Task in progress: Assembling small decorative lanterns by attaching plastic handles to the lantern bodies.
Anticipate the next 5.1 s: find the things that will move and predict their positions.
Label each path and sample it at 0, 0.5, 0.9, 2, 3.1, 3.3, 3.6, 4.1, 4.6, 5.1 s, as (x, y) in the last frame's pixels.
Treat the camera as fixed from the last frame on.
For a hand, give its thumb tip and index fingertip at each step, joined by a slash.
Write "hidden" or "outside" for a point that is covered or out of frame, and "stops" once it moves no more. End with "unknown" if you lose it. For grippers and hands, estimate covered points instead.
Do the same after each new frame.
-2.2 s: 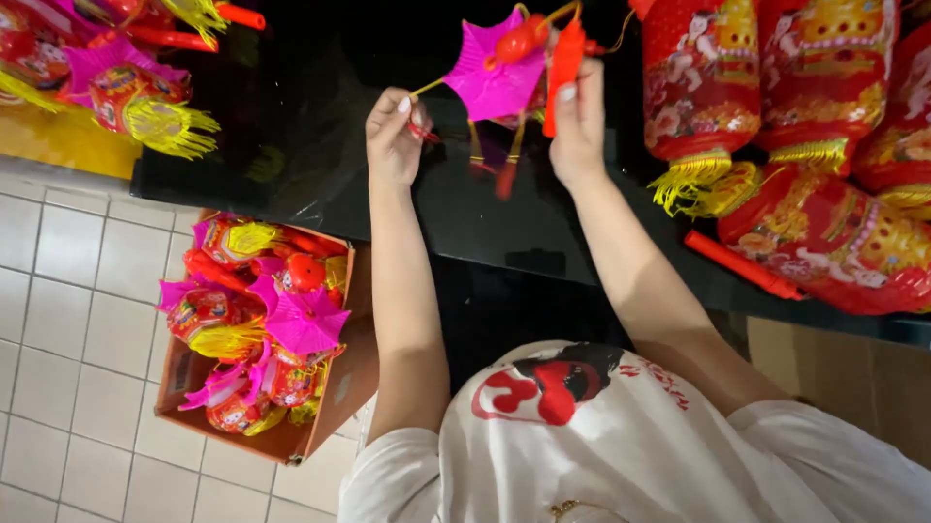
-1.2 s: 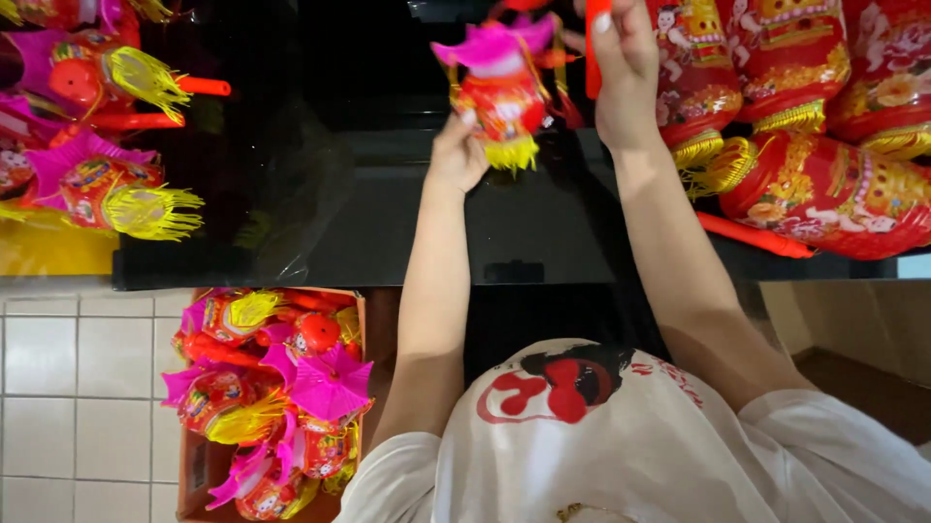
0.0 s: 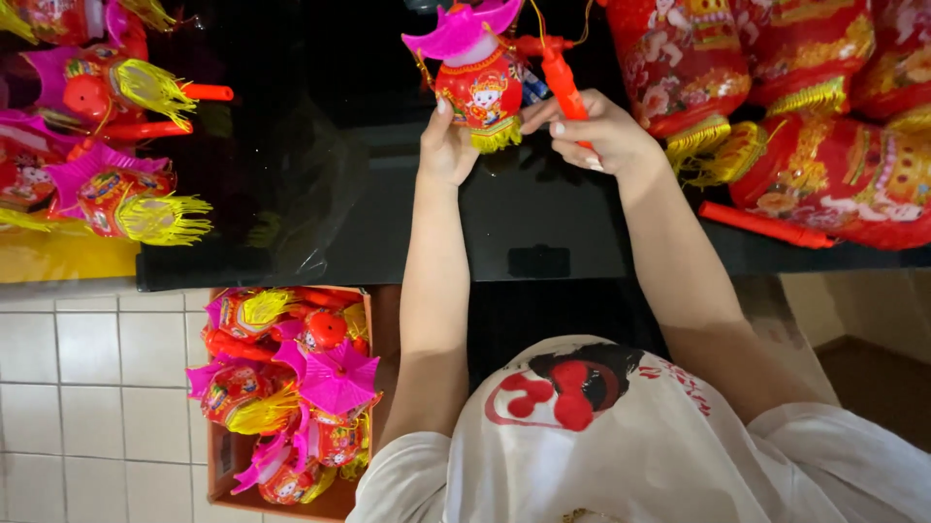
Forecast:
small red lantern with pink roof and yellow tassel: (477, 81) (468, 78) (465, 82) (465, 72) (548, 60) (531, 80) (507, 116) (505, 128) (503, 120) (512, 157)
red plastic lantern handle: (569, 99) (555, 107) (559, 103) (558, 99) (614, 56) (598, 62) (570, 87) (564, 96) (577, 70) (556, 91)
left hand: (446, 102)/(476, 74) (429, 96)/(464, 68) (412, 90)/(473, 57) (426, 95)/(460, 62) (514, 158)/(538, 124) (458, 83)/(461, 40) (485, 158)/(499, 134) (478, 170)/(507, 120) (484, 139)/(503, 100) (497, 143)/(519, 124)
right hand: (548, 127)/(529, 135) (534, 131)/(507, 150) (531, 130)/(508, 139) (518, 130)/(517, 140) (575, 84)/(565, 55) (562, 108)/(550, 88) (542, 134)/(528, 51) (545, 138)/(519, 61) (566, 69)/(548, 59) (545, 95)/(522, 72)

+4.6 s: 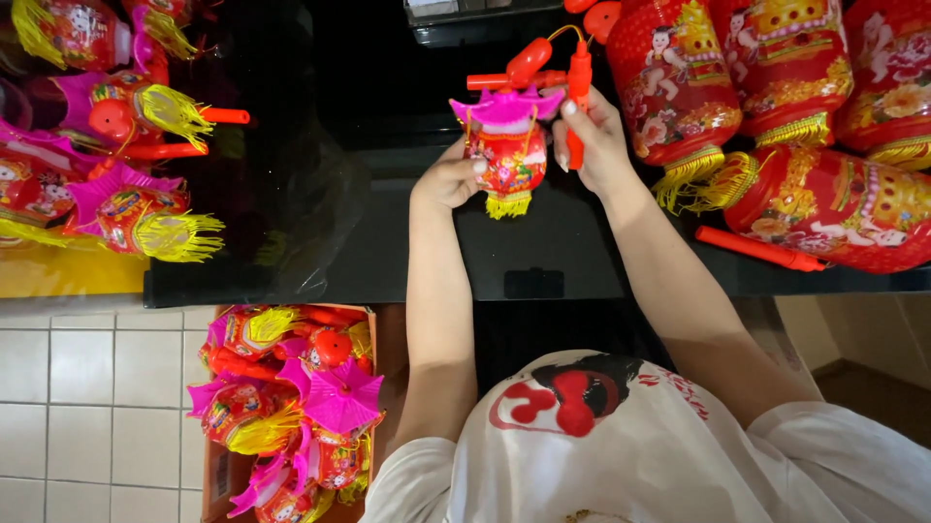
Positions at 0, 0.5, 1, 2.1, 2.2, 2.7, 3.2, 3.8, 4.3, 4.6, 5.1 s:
small red lantern with pink roof and yellow tassel: (508, 148) (515, 183) (505, 143) (513, 109) (512, 111) (545, 166) (537, 193) (524, 177) (528, 165) (533, 165) (534, 158)
red plastic lantern handle: (577, 105) (558, 123) (559, 115) (566, 116) (566, 119) (609, 180) (594, 197) (594, 181) (583, 168) (583, 176) (571, 158)
left hand: (490, 166)/(507, 130) (502, 170)/(522, 152) (483, 133)/(505, 123) (516, 146)/(514, 109) (519, 150)/(512, 108) (539, 181)/(532, 174) (519, 214)/(537, 211) (493, 182)/(533, 169) (531, 193)/(509, 147) (492, 170)/(515, 138) (506, 172)/(519, 139)
right hand: (568, 103)/(551, 94) (549, 127)/(527, 105) (556, 104)/(540, 99) (534, 149)/(546, 96) (563, 122)/(548, 96) (586, 210)/(595, 174) (589, 231)/(573, 212) (603, 167)/(568, 162) (553, 197)/(563, 168) (561, 193)/(560, 165) (578, 167)/(557, 142)

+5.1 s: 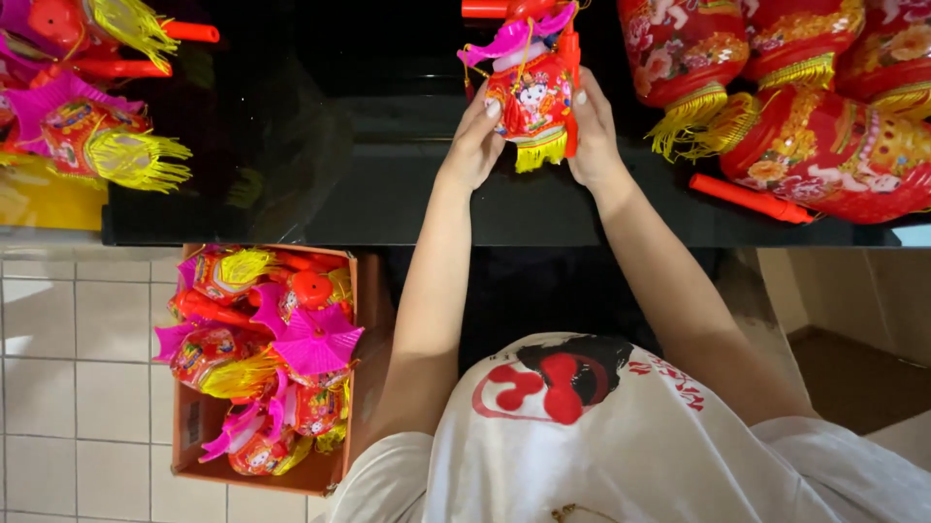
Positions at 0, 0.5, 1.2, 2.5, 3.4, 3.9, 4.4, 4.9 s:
small red lantern with pink roof and yellow tassel: (529, 92) (527, 76) (521, 66) (525, 58) (536, 98) (503, 105) (391, 91) (391, 91)
red plastic lantern handle: (569, 90) (576, 85) (583, 72) (589, 19) (596, 56) (588, 90) (550, 69) (541, 64)
left hand: (498, 107)/(514, 73) (491, 82)/(499, 52) (540, 121)/(536, 95) (484, 70)/(497, 24) (511, 139)/(514, 45) (512, 157)/(473, 97) (515, 128)/(511, 112) (521, 40)/(537, 17)
right hand: (576, 98)/(554, 75) (550, 107)/(556, 63) (538, 113)/(564, 43) (556, 65)/(559, 17) (584, 129)/(577, 90) (560, 106)/(570, 89) (564, 56)/(542, 50) (562, 62)/(544, 60)

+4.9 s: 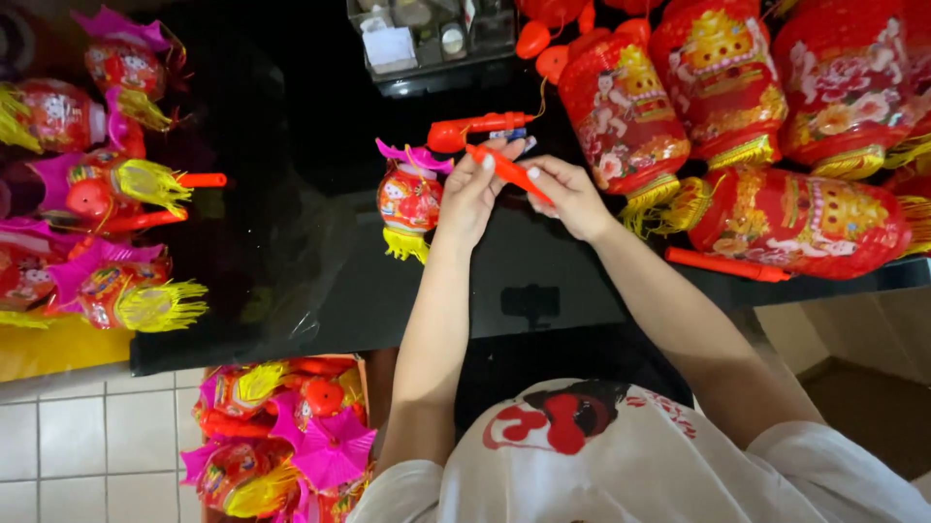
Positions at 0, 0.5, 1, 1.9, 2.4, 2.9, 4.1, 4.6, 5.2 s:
red plastic lantern handle: (512, 174) (496, 164) (495, 157) (489, 160) (487, 163) (477, 162) (464, 176) stops
blue and white battery: (525, 144) (525, 144) (525, 144) (525, 144) (525, 144) (525, 144) (511, 163) (488, 162) hidden
left hand: (491, 160)/(502, 138) (468, 153)/(474, 132) (459, 147)/(464, 127) (448, 144)/(461, 127) (444, 139)/(462, 127) (440, 139)/(455, 131) (444, 139)/(460, 143) (457, 148)/(472, 150) (451, 145)/(468, 145)
right hand: (530, 170)/(515, 169) (531, 177)/(522, 197) (536, 171)/(524, 169) (517, 180)/(513, 163) (510, 187)/(510, 168) (511, 185)/(504, 167) (520, 171)/(516, 160) (502, 158)/(493, 149) (495, 152)/(485, 135)

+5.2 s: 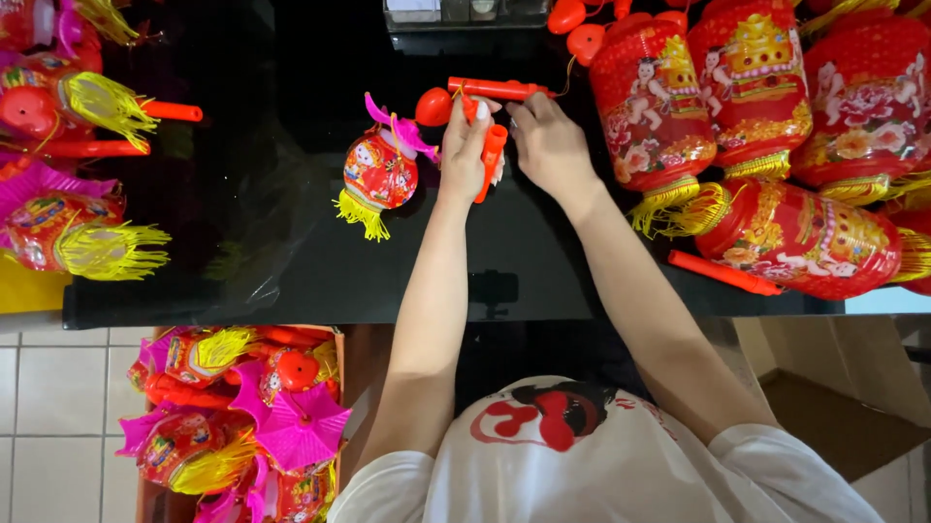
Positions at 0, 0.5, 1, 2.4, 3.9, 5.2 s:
red plastic lantern handle: (486, 151) (492, 152) (500, 151) (522, 123) (532, 145) (529, 154)
left hand: (481, 108)/(496, 112) (488, 109)/(501, 112) (492, 110)/(510, 111) (501, 105)/(499, 89) (510, 118)/(508, 94) (508, 123)/(504, 98)
right hand: (519, 125)/(511, 105) (540, 108)/(536, 88) (543, 114)/(540, 91) (532, 145)/(531, 121) (548, 134)/(526, 141) (541, 136)/(522, 150)

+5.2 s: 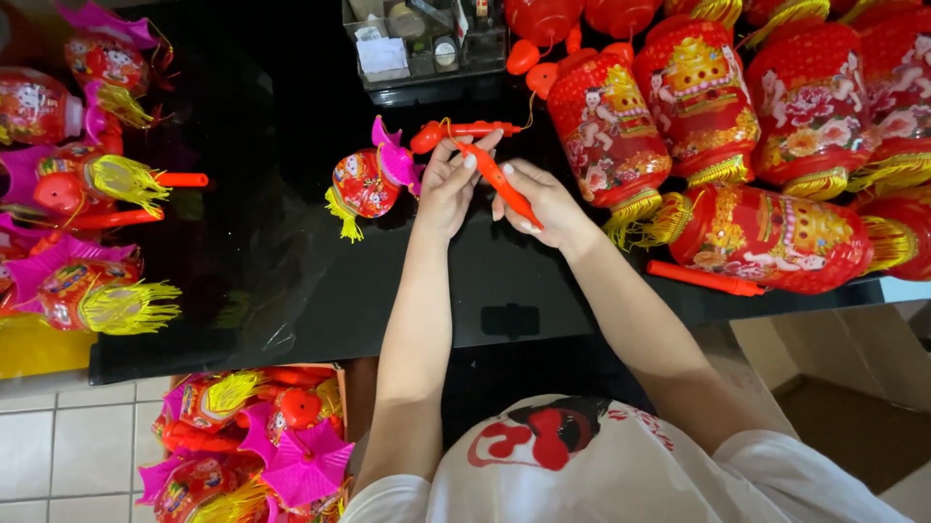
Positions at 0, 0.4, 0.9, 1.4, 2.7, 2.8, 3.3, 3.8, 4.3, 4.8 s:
right hand: (507, 165)/(492, 181) (506, 167)/(490, 180) (494, 180)/(495, 179) (505, 170)/(494, 184) (511, 172)/(500, 159) (512, 170)/(505, 167) (495, 184)/(504, 178) (499, 181)/(504, 168) (504, 174)/(503, 178) (515, 167)/(504, 188)

